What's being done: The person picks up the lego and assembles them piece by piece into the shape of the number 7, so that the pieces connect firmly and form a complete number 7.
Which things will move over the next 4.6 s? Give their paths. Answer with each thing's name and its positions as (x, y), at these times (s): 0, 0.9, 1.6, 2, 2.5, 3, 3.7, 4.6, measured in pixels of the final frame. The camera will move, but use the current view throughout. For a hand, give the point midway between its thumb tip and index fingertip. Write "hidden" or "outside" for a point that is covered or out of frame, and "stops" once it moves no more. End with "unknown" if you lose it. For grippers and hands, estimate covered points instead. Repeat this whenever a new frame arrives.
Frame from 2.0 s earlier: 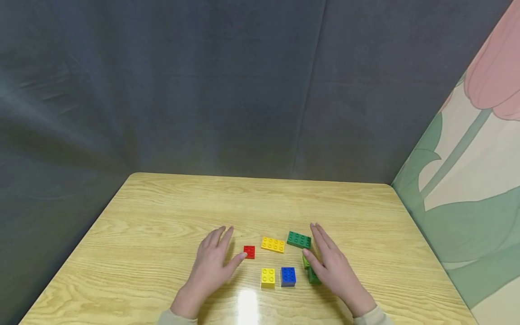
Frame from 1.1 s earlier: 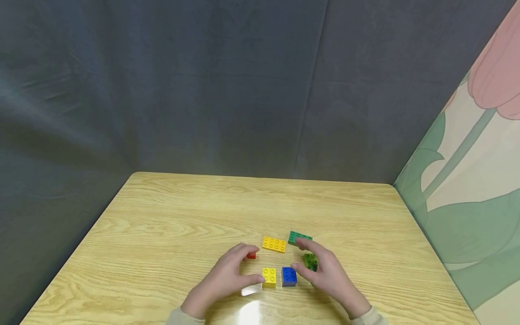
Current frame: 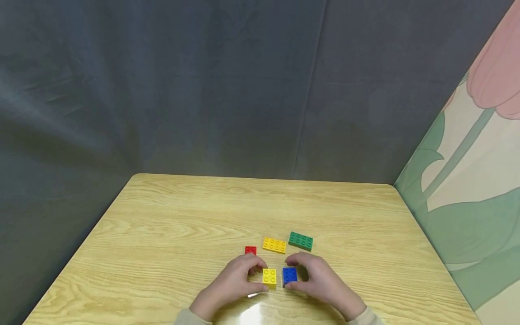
blue square lego brick: (290, 276) (290, 275) (289, 269) (287, 267) (284, 267) (281, 266) (274, 268) (271, 269)
right hand: (290, 275) (291, 276) (290, 270) (289, 269) (285, 268) (282, 267) (275, 269) (272, 270)

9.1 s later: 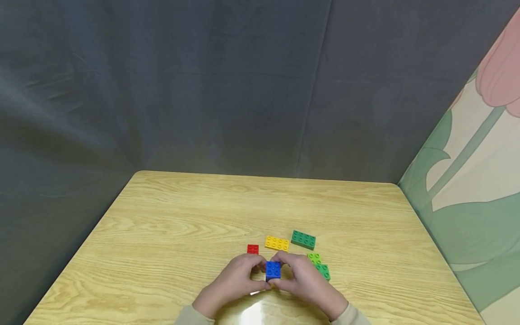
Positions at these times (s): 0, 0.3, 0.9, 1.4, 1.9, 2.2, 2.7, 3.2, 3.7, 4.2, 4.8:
right hand: (273, 275) (274, 275) (274, 276) (274, 276) (275, 273) (280, 270) (290, 267) (298, 264) (307, 263) (317, 264) (323, 268)

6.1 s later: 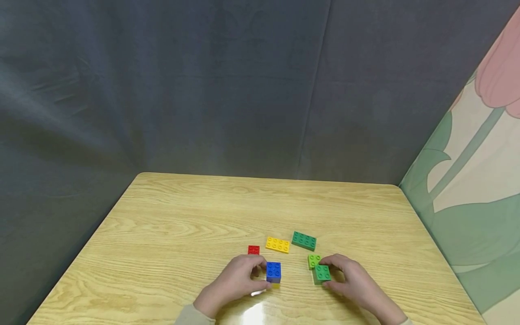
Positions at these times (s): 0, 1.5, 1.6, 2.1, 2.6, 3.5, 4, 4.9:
green square lego brick: (323, 274) (316, 267) (315, 267) (308, 263) (300, 260) (290, 258) (282, 260) (278, 261)
right hand: (326, 274) (321, 266) (319, 266) (312, 262) (305, 258) (294, 256) (287, 258) (283, 259)

